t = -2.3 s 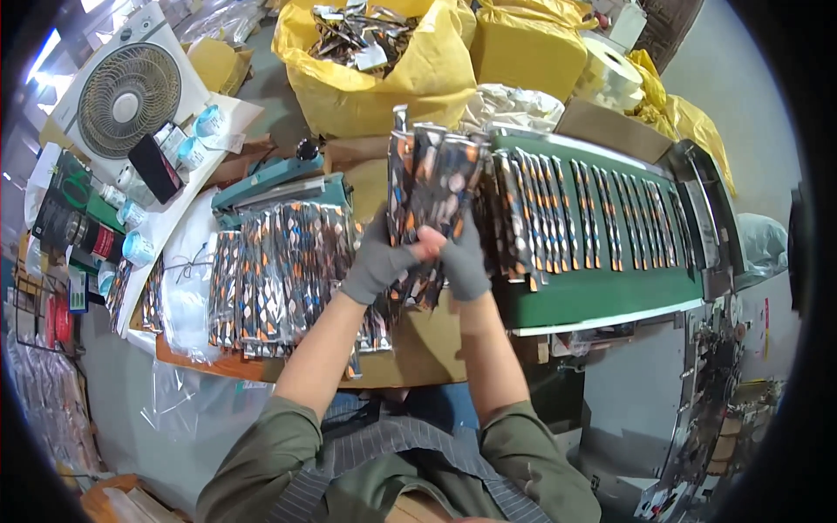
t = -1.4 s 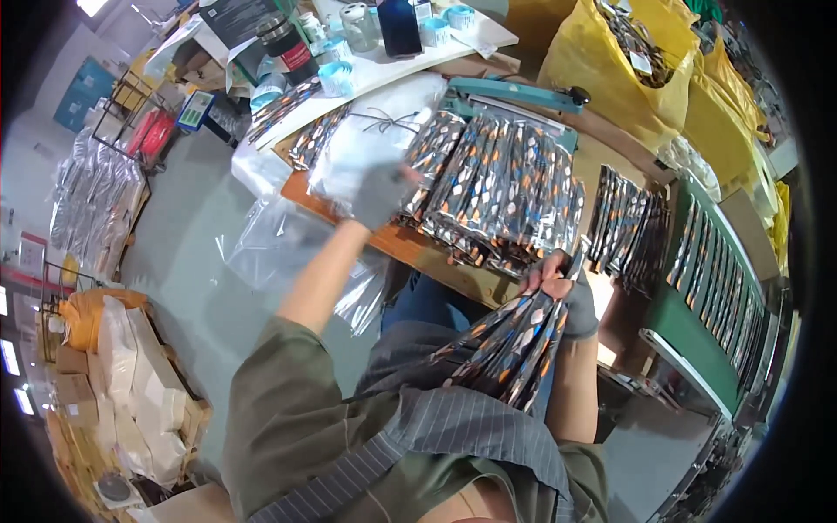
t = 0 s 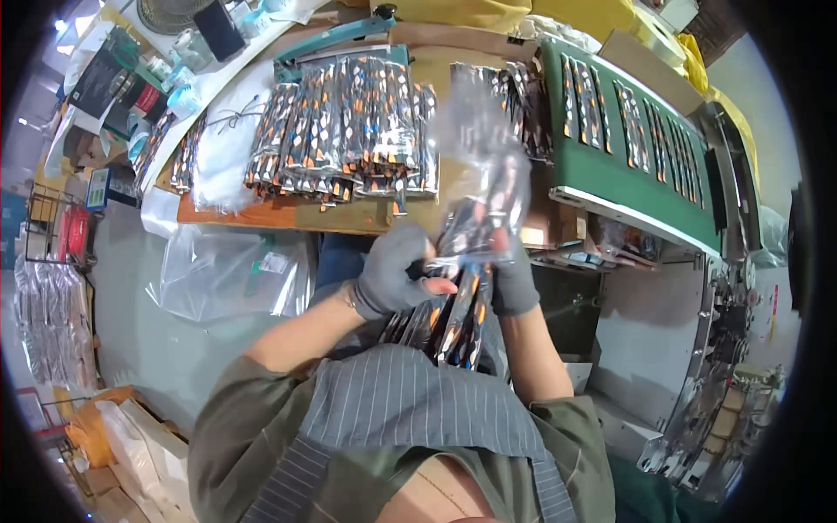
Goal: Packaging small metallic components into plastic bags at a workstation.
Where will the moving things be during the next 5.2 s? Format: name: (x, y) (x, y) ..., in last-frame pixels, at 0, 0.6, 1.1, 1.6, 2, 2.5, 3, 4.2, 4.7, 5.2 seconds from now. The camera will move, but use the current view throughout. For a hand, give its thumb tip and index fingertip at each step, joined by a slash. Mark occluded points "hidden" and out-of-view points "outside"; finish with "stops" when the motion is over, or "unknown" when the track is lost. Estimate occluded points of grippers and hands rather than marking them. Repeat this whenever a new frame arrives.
bundle of patterned foil stick packets: (458, 290) (455, 276) (546, 135) (529, 151) (453, 161) (348, 141) (339, 126) (295, 281) (165, 157) (183, 297)
small clear plastic bag: (484, 183) (454, 237) (546, 157) (529, 149) (453, 161) (348, 134) (339, 124) (292, 275) (163, 155) (182, 296)
teal heat sealer: (340, 47) (340, 47) (340, 47) (340, 47) (340, 47) (342, 49) (334, 66) (335, 53) stops
large clear plastic sack: (235, 275) (235, 275) (235, 275) (235, 275) (235, 275) (235, 275) (235, 275) (235, 275) (247, 265) (218, 308)
left hand: (455, 294)/(424, 264) (445, 302)/(410, 296) (488, 69)/(482, 81) (494, 87)/(495, 92) (509, 110)/(525, 97) (345, 110)/(346, 107) (336, 98)/(324, 109) (268, 289)/(272, 274) (170, 272)/(167, 276) (154, 338)/(164, 329)
right hand: (482, 220)/(465, 196) (477, 275)/(480, 282) (615, 110)/(614, 110) (608, 145)/(610, 147) (526, 132)/(538, 105) (402, 3)/(417, 3) (390, 38)/(398, 40) (337, 298)/(330, 285) (183, 183)/(181, 137) (201, 287)/(175, 273)

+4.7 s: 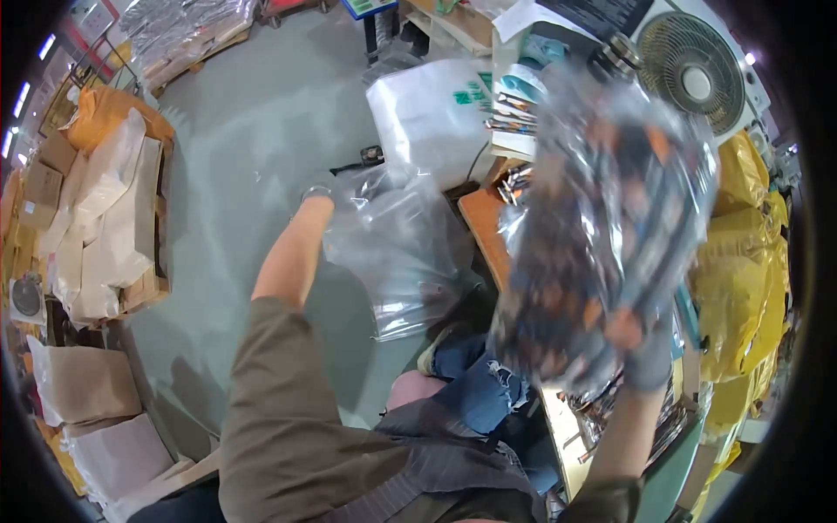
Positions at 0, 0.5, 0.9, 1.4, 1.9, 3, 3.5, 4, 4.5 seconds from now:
bundle of patterned foil stick packets: (604, 235) (372, 268) (384, 307) (424, 328) hidden hidden hidden hidden hidden
small clear plastic bag: (604, 229) (371, 265) (383, 305) (424, 328) hidden hidden hidden hidden hidden
large clear plastic sack: (399, 248) (357, 296) (372, 315) (386, 353) (414, 271) (452, 311) stops
bundle of patterned foil stick packets: (650, 408) (650, 408) (650, 408) (650, 408) (650, 408) (636, 409) (648, 464) (577, 484) (567, 456)
left hand: (345, 172)/(335, 166) (284, 256)/(304, 257) (314, 309)/(333, 314) (292, 319)/(308, 297) (330, 213)/(311, 198) (666, 400)/(642, 390) (626, 480)/(658, 445) (589, 403)/(587, 390) (617, 229)/(619, 243)
right hand: (609, 330)/(634, 263) (406, 292)/(396, 241) (402, 330)/(395, 304) (412, 330)/(400, 311) (637, 309)/(668, 284) (654, 397)/(647, 406) (646, 475)/(681, 463) (629, 461)/(625, 451) (618, 424)/(618, 386)

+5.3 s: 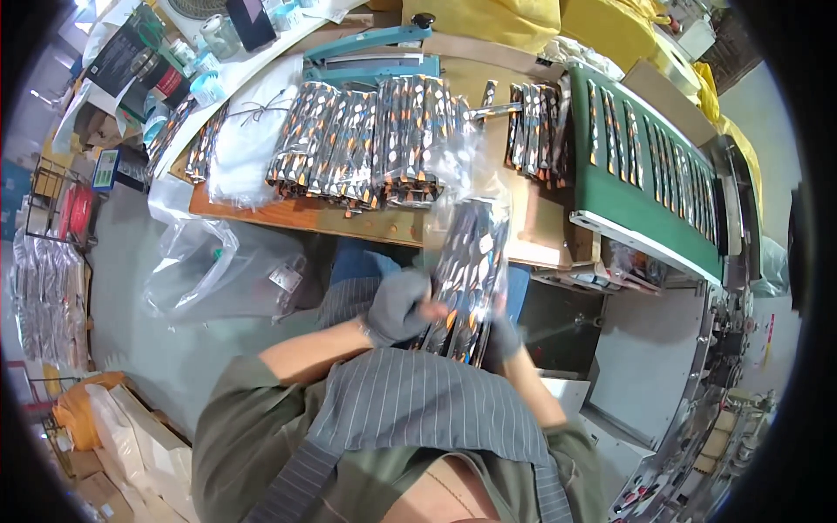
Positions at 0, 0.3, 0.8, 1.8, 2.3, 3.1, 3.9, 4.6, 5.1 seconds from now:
large clear plastic sack: (222, 272) (222, 272) (222, 272) (222, 272) (222, 272) (222, 272) (222, 272) (222, 272) (209, 313)
bundle of patterned foil stick packets: (466, 275) (514, 293) (554, 169) (580, 198) (532, 159) (373, 99) (333, 122) (190, 218) (206, 298)
small clear plastic bag: (467, 229) (515, 276) (531, 167) (573, 189) (523, 167) (380, 120) (333, 140) (229, 200) (230, 294)
left hand: (449, 317)/(415, 305) (518, 218)/(512, 203) (557, 133)/(550, 128) (547, 131)/(541, 133) (550, 98)/(548, 39) (377, 89)/(376, 99) (314, 108)/(325, 110) (181, 249)/(187, 242) (155, 358)/(163, 345)
right hand: (488, 272)/(463, 260) (551, 244)/(560, 241) (647, 122)/(648, 96) (648, 193)/(642, 190) (589, 122)/(584, 131) (421, 39)/(431, 43) (450, 163)/(466, 163) (247, 201)/(247, 185) (225, 283)/(217, 276)

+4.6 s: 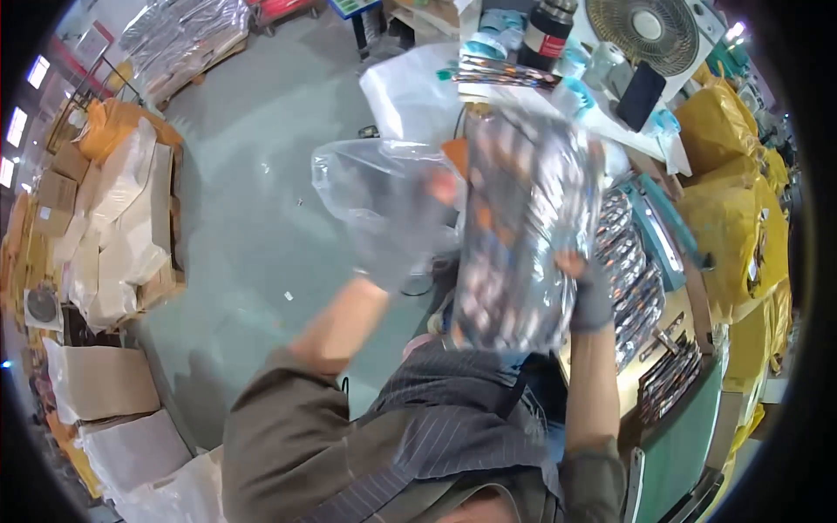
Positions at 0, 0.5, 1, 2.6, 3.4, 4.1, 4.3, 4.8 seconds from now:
large clear plastic sack: (366, 190) (354, 246) (377, 211) (397, 180) stops
bundle of patterned foil stick packets: (523, 229) (387, 250) hidden hidden hidden hidden hidden hidden
small clear plastic bag: (523, 225) (387, 250) hidden hidden hidden hidden hidden hidden
bundle of patterned foil stick packets: (670, 379) (670, 379) (670, 379) (619, 418) (587, 382) (594, 422) (599, 427) (668, 423)
small clear plastic bag: hidden hidden hidden hidden (626, 237) (624, 399) (617, 418) (674, 430)
left hand: (439, 204)/(434, 193) (258, 227)/(276, 222) (278, 192)/(275, 189) (625, 413)/(632, 403) (605, 225)/(602, 231) (573, 431)/(556, 411) (587, 443)/(581, 428) (697, 376)/(688, 369)
right hand: (553, 260)/(542, 228) (394, 238)/(388, 221) (525, 166)/(544, 138) (666, 395)/(675, 362) (619, 335)/(614, 299) (585, 440)/(565, 409) (600, 434)/(606, 436) (687, 434)/(685, 436)

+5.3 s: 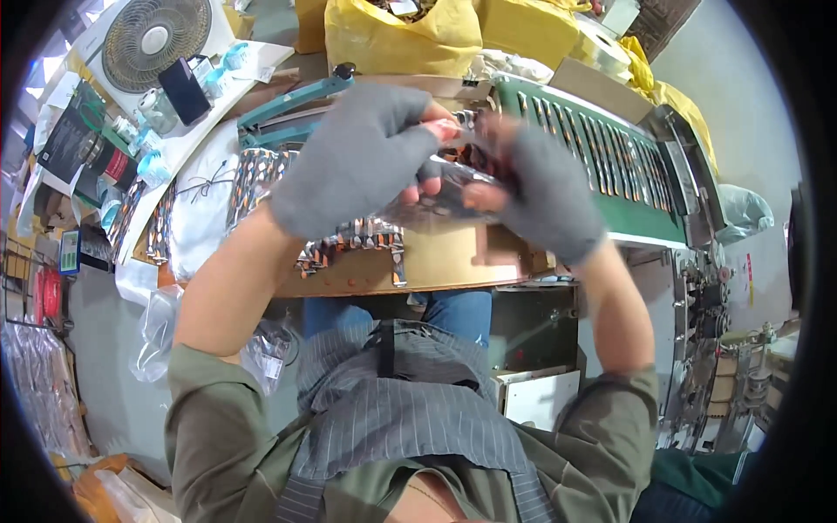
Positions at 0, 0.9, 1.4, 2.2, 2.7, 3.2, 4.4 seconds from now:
teal heat sealer: (288, 115) (293, 112) (294, 110) (246, 120) (246, 120) (246, 120) (316, 109)
bundle of patterned foil stick packets: (438, 194) (306, 160) (307, 177) (293, 210) stops
small clear plastic bag: (438, 194) (306, 157) (306, 175) (293, 210) stops
clear bag of patterned stick packets: (373, 235) (373, 235) (373, 235) (384, 153) (390, 168) (391, 164) (330, 164)
left hand: (448, 143)/(449, 143) (314, 139)/(314, 151) (304, 149)/(301, 155) (325, 121)/(325, 131) (331, 108)/(327, 116) (368, 115)/(375, 118) (260, 170)/(217, 160)
right hand: (477, 177)/(497, 131) (352, 86)/(362, 87) (344, 90)/(364, 79) (440, 84)/(442, 81) (465, 117)/(466, 116) (420, 143)/(435, 122) (381, 81)/(389, 87)

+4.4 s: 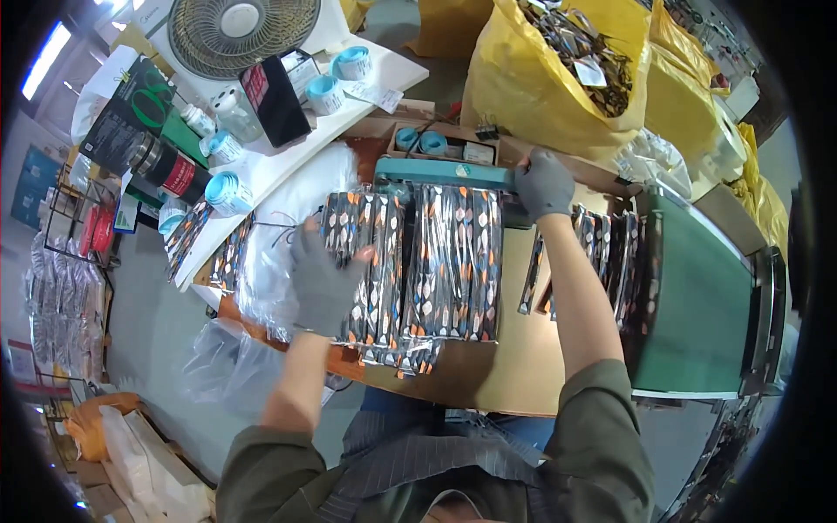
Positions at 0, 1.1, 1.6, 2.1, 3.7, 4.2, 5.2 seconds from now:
large clear plastic sack: (235, 366) (235, 366) (269, 412) (260, 462) (263, 379) (222, 371) (222, 371)
bundle of patterned foil stick packets: (366, 268) (364, 414) (191, 376) hidden hidden hidden hidden
small clear plastic bag: (366, 268) (362, 409) (188, 372) hidden hidden hidden hidden
clear bag of patterned stick packets: (454, 264) (362, 413) (180, 385) hidden hidden hidden hidden
bundle of patterned foil stick packets: (595, 261) (595, 261) (595, 261) (595, 261) (595, 261) (574, 266) (466, 429)
left hand: (366, 248)/(311, 219) (282, 394)/(272, 382) (195, 410)/(202, 403) (247, 505)/(251, 502) (190, 427)/(190, 422) (489, 273)/(464, 247) (477, 416)/(491, 385)
right hand: (528, 157)/(534, 164) (391, 420)/(385, 373) (207, 396)/(190, 376) (313, 429)/(310, 418) (227, 369)/(218, 332) (604, 238)/(630, 249) (472, 386)/(506, 297)

